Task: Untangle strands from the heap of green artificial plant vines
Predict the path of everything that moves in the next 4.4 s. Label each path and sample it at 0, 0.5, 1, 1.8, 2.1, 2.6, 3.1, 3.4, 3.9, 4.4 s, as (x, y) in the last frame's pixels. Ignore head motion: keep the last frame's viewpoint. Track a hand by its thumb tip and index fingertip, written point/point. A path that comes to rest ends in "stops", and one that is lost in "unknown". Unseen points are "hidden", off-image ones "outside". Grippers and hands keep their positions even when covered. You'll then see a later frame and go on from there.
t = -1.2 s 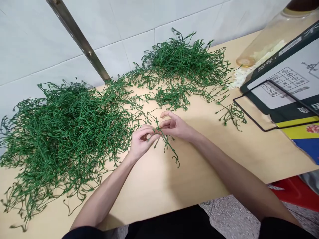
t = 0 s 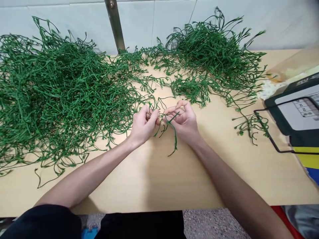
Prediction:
green artificial vine sprig: (169, 123) (172, 121) (178, 116) (166, 124) (163, 127) (173, 115) (182, 121) (184, 115) (184, 115) (181, 122)
left hand: (160, 110)/(152, 118) (161, 112)/(155, 111) (167, 119)/(167, 114) (163, 116)/(162, 126) (160, 116)/(157, 127) (158, 109)/(154, 97) (164, 117)/(164, 116) (162, 117)/(167, 120) (168, 120)/(170, 121) (163, 115)/(159, 127)
right hand: (162, 118)/(178, 109) (164, 120)/(177, 109) (169, 115)/(179, 104) (166, 118)/(180, 107) (163, 119)/(181, 112) (169, 115)/(172, 106) (167, 117)/(172, 113) (167, 115)/(173, 111) (171, 118)/(175, 115) (163, 119)/(171, 115)

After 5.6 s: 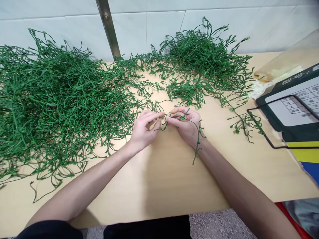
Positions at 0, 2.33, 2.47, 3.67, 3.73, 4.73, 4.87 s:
small bunch of green vines: (185, 92) (185, 92) (179, 89) (209, 93) (203, 96) (196, 100) (196, 102)
green artificial vine sprig: hidden hidden hidden hidden hidden (183, 128) (176, 126)
right hand: (165, 119)/(172, 113) (143, 111)/(140, 114) (175, 93)/(169, 84) (215, 90)/(210, 87) (188, 108)/(182, 107) (189, 112)/(177, 121) (203, 120)/(177, 132)

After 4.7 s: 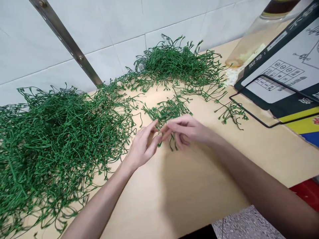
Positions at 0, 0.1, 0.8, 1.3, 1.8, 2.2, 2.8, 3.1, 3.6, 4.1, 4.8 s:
small bunch of green vines: (168, 111) (168, 112) (175, 107) (177, 102) (178, 108) stops
green artificial vine sprig: (169, 136) (165, 135) (162, 141) (159, 132) (159, 137) (164, 137) (165, 133) (167, 134) (165, 134) (168, 134) (170, 134)
left hand: (158, 136)/(159, 121) (160, 139)/(163, 130) (150, 136)/(160, 137) (146, 131)/(152, 123) (145, 131)/(152, 131) (149, 130)/(152, 129) (153, 133)/(156, 130) (152, 133)/(156, 132) (153, 134)/(154, 135) (155, 135)/(156, 130) (156, 135)/(155, 138)
right hand: (166, 123)/(162, 131) (177, 129)/(163, 142) (167, 119)/(162, 111) (175, 108)/(178, 94) (157, 122)/(162, 136) (159, 126)/(161, 124) (154, 133)/(160, 127) (154, 134)/(162, 128) (155, 133)/(165, 127) (154, 133)/(163, 127) (153, 135)/(162, 128)

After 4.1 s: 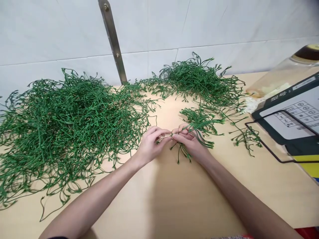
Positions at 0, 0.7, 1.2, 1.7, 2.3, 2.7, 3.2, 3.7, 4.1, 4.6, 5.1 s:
left hand: (170, 137)/(171, 134) (171, 138)/(169, 141) (173, 140)/(173, 142) (169, 137)/(173, 132) (167, 135)/(166, 143) (171, 136)/(168, 146) (170, 138)/(175, 135) (163, 132)/(165, 134) (163, 132)/(164, 127) (164, 136)/(170, 138) (173, 141)/(170, 138)

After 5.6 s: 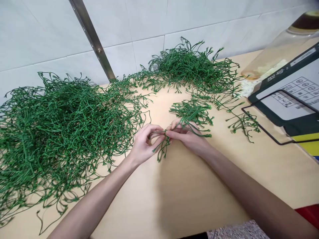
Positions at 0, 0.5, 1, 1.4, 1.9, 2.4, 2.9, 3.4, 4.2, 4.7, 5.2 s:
left hand: (164, 138)/(162, 132) (163, 137)/(164, 131) (162, 134)/(164, 135) (162, 134)/(163, 137) (162, 135)/(160, 143) (165, 135)/(168, 137) (162, 134)/(165, 131) (148, 127)/(149, 119) (162, 135)/(160, 132) (160, 135)/(164, 131) (163, 134)/(163, 133)
right hand: (166, 132)/(171, 133) (164, 133)/(170, 133) (164, 132)/(170, 135) (165, 131)/(171, 132) (164, 133)/(170, 134) (166, 129)/(172, 132) (165, 130)/(170, 132) (168, 125)/(174, 125) (165, 129)/(171, 130) stops

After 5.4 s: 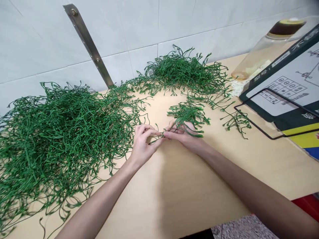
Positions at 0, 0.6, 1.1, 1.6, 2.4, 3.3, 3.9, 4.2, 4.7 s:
left hand: (164, 138)/(162, 135) (161, 136)/(163, 135) (162, 139)/(164, 136) (160, 137)/(163, 136) (160, 135)/(160, 145) (161, 137)/(163, 136) (160, 135)/(160, 144) (160, 134)/(161, 136) (164, 138)/(164, 138)
right hand: (163, 133)/(170, 131) (164, 133)/(170, 133) (164, 133)/(171, 132) (163, 136)/(171, 131) (162, 138)/(172, 131) (164, 135)/(173, 130) (162, 139)/(171, 132) (164, 136)/(171, 131) (164, 134)/(172, 131)

